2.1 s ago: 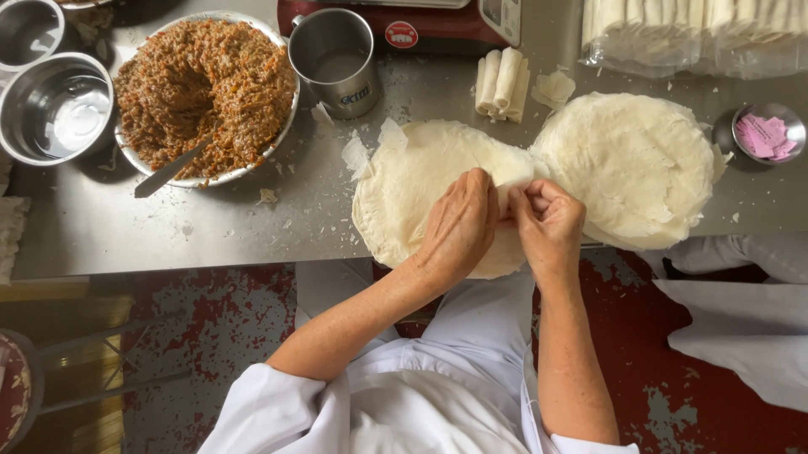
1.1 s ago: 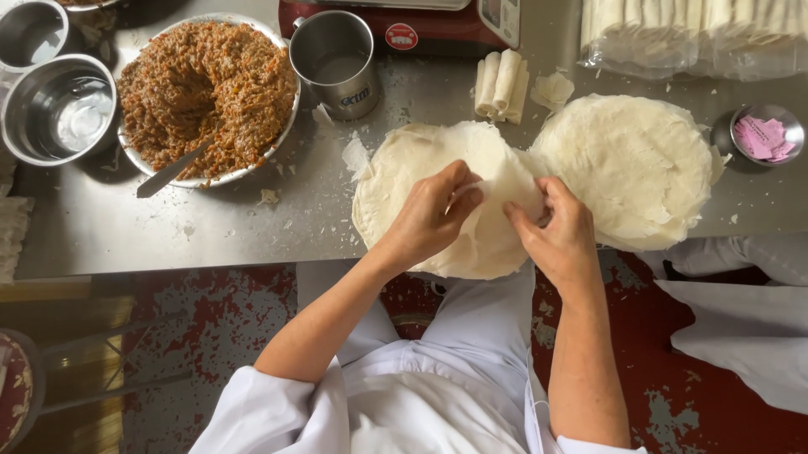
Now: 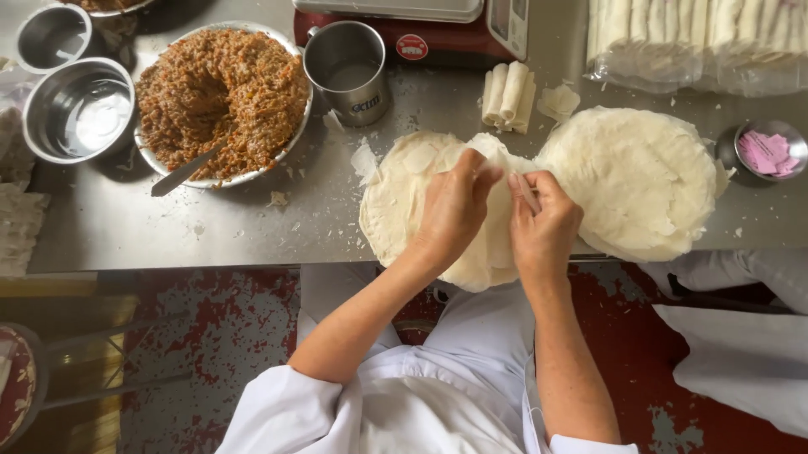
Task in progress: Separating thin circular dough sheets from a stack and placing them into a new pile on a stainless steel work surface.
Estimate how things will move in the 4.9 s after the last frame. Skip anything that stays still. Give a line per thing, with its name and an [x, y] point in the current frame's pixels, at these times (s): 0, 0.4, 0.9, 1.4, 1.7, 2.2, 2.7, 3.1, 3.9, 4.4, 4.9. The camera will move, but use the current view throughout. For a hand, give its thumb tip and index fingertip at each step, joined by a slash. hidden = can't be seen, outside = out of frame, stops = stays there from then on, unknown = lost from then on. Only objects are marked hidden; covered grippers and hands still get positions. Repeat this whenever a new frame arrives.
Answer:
thin round dough sheet: [465, 183] [433, 171] [348, 147] [416, 197] [416, 197] [416, 197] [416, 197] [416, 197] hidden hidden hidden
thin round dough sheet: hidden [529, 195] [556, 217] [552, 208] [561, 207] [659, 152] [630, 182] stops
thin round dough sheet: hidden hidden hidden hidden hidden [485, 208] [485, 208] [487, 206] [492, 178] [481, 157] [475, 153]
thin round dough sheet: hidden hidden hidden hidden hidden hidden hidden hidden [506, 233] [492, 228] [506, 213]
left hand: [494, 174]/[483, 176] [408, 141]/[401, 151] [310, 118]/[316, 136] [576, 230]/[577, 221] [562, 287]/[571, 258] [507, 266]/[513, 244] [454, 289]/[489, 273] [488, 256]/[486, 263] [480, 203]/[482, 206] [455, 177]/[455, 187] [439, 168]/[448, 165]
right hand: [518, 178]/[517, 189] [571, 187]/[558, 205] [599, 199]/[583, 218] [613, 216]/[584, 232] [594, 210]/[578, 231] [719, 133]/[734, 123] [711, 179]/[726, 169] [536, 240]/[533, 244] [525, 234]/[519, 240] [527, 219]/[522, 228] [537, 199]/[531, 223]

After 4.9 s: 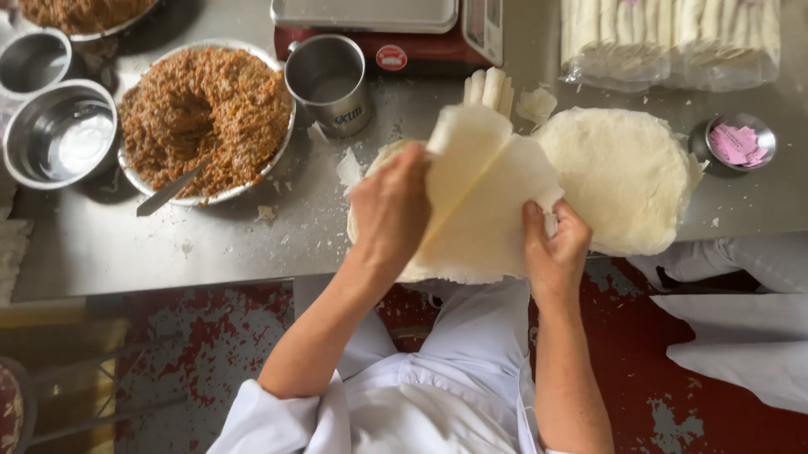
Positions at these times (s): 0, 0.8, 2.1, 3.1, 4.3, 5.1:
thin round dough sheet: [457, 158] [466, 147] [449, 188] [448, 187] [449, 188] [450, 178]
thin round dough sheet: [492, 214] [600, 185] [605, 177] stops
left hand: [424, 173]/[433, 170] [429, 189]/[446, 178] [478, 243]/[472, 251] [484, 249]/[488, 208] [444, 223]/[452, 219] [462, 238]/[455, 247]
right hand: [521, 199]/[516, 223] [668, 152]/[657, 173] [500, 207]/[499, 210] [496, 211]/[499, 216] [496, 223]/[493, 219] [476, 241]/[471, 246]

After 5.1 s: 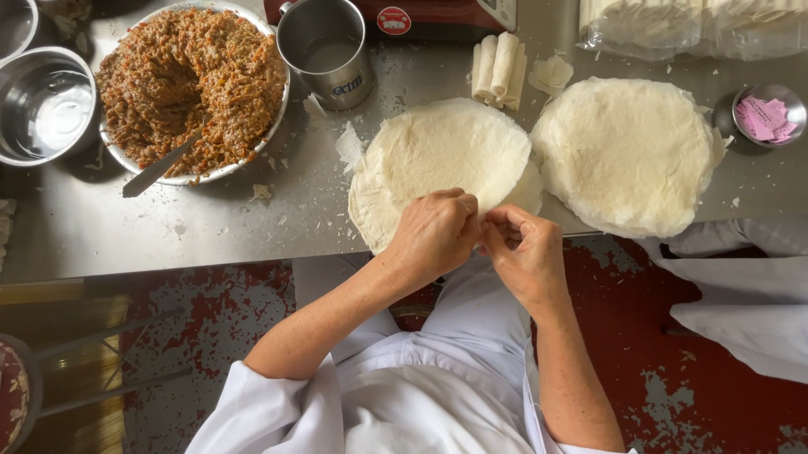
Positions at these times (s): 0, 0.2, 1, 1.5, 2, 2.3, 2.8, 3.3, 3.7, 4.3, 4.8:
thin round dough sheet: [457, 158] [457, 153] [455, 158] [449, 158] [446, 159] [456, 157] [458, 161] [425, 144] [385, 150] [477, 181] [439, 191]
thin round dough sheet: hidden hidden [498, 212] [500, 203] [507, 179] [502, 205] [498, 207] [561, 176] [575, 181] [626, 156] [626, 156]
left hand: [468, 221]/[460, 230] [463, 217]/[462, 217] [467, 191]/[480, 188] [465, 202]/[465, 198] [460, 207]/[466, 191] [457, 214]/[470, 198] [466, 197]/[466, 190] [375, 133]/[374, 142] [346, 117]/[343, 133] [453, 165]/[448, 170] [433, 133]/[444, 121]
right hand: [483, 224]/[478, 229] [494, 220]/[487, 229] [506, 207]/[499, 209] [505, 197]/[496, 213] [486, 205]/[479, 216] [500, 202]/[500, 205] [511, 174]/[514, 196] [623, 166]/[617, 206] [628, 135]/[621, 165] [528, 200]/[592, 113] [517, 194]/[509, 190]

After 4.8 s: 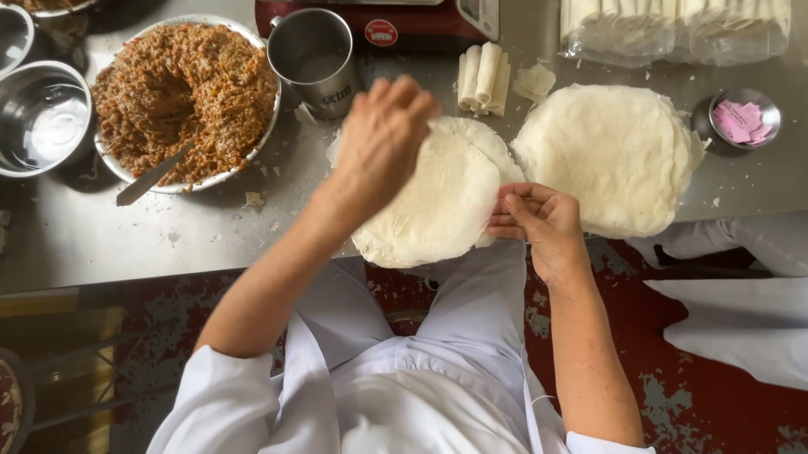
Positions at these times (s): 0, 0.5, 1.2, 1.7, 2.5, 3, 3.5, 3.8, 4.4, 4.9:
thin round dough sheet: [429, 195] [431, 187] [430, 180] [430, 176] [440, 172] [442, 185] [452, 222] [442, 164] [456, 175] [453, 190]
thin round dough sheet: hidden hidden hidden hidden [481, 195] [490, 206] [609, 162] stops
left hand: [422, 140]/[432, 128] [473, 240]/[467, 240] [459, 205]/[462, 210] [448, 195]/[450, 194] [451, 206]/[454, 157] [437, 161]/[431, 173] [471, 181]/[464, 189] [436, 141]/[387, 99] [446, 141]/[444, 150] [441, 138]/[439, 143]
right hand: [505, 197]/[498, 194] [494, 206]/[496, 194] [469, 203]/[476, 207] [467, 206]/[468, 214] [485, 206]/[491, 190] [520, 177]/[513, 189] [450, 190]/[486, 153] [466, 166]/[480, 175] [488, 154]/[489, 170] [507, 163]/[504, 161]

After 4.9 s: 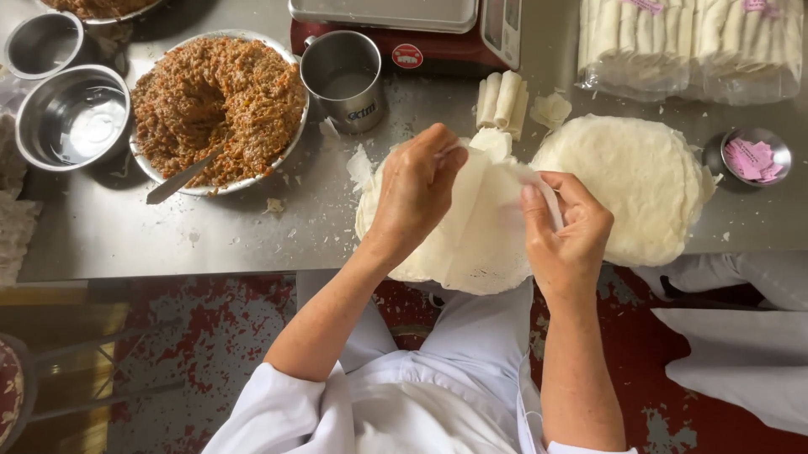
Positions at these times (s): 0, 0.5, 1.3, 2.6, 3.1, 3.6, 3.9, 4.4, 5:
thin round dough sheet: [470, 208] [479, 215] [483, 222] [486, 221] [467, 194] [455, 197] [456, 189] [500, 145] [444, 122]
thin round dough sheet: hidden hidden hidden hidden [514, 224] [518, 215] [519, 223] [538, 204] [607, 183]
left hand: [460, 157]/[458, 162] [468, 168]/[475, 162] [483, 181]/[491, 182] [505, 191]/[495, 171] [490, 182]/[475, 176] [481, 169]/[475, 173] [489, 189]/[481, 153] [480, 112]/[474, 111] [397, 78]/[393, 99]
right hand: [524, 185]/[520, 183] [515, 189]/[501, 176] [501, 185]/[505, 175] [494, 186]/[501, 189] [519, 194]/[530, 202] [509, 216]/[513, 202] [501, 184]/[511, 196] [572, 144]/[573, 167] [699, 147]/[697, 172]

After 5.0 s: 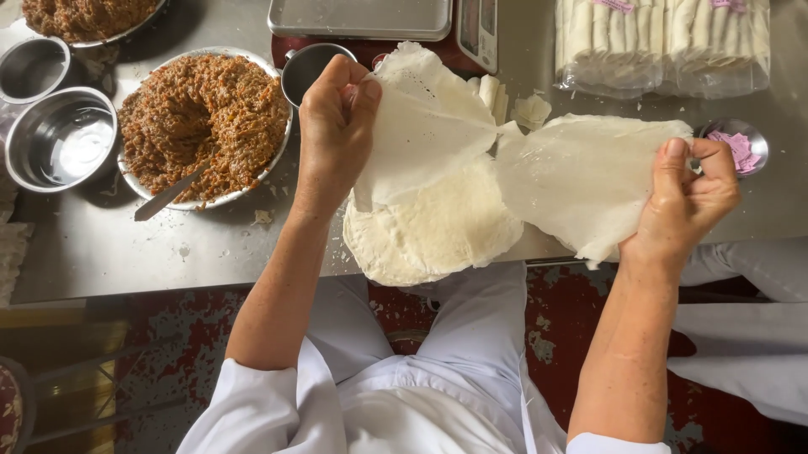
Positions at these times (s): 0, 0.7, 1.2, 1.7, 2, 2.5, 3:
thin round dough sheet: [423, 126] [417, 114] [641, 119] [599, 187] stops
thin round dough sheet: [587, 179] [642, 121] [611, 188] hidden hidden hidden hidden
left hand: [374, 85]/[369, 105] [408, 55]/[401, 70] [662, 52]/[629, 67] [574, 141]/[582, 117] [521, 197]/[521, 179] [446, 246]/[440, 253] [481, 248]/[473, 242]
right hand: [673, 139]/[672, 164] [725, 87]/[731, 81] [657, 184]/[674, 166] [665, 195]/[697, 188] [647, 214]/[656, 207] [514, 222]/[510, 235] [510, 212]/[500, 223]

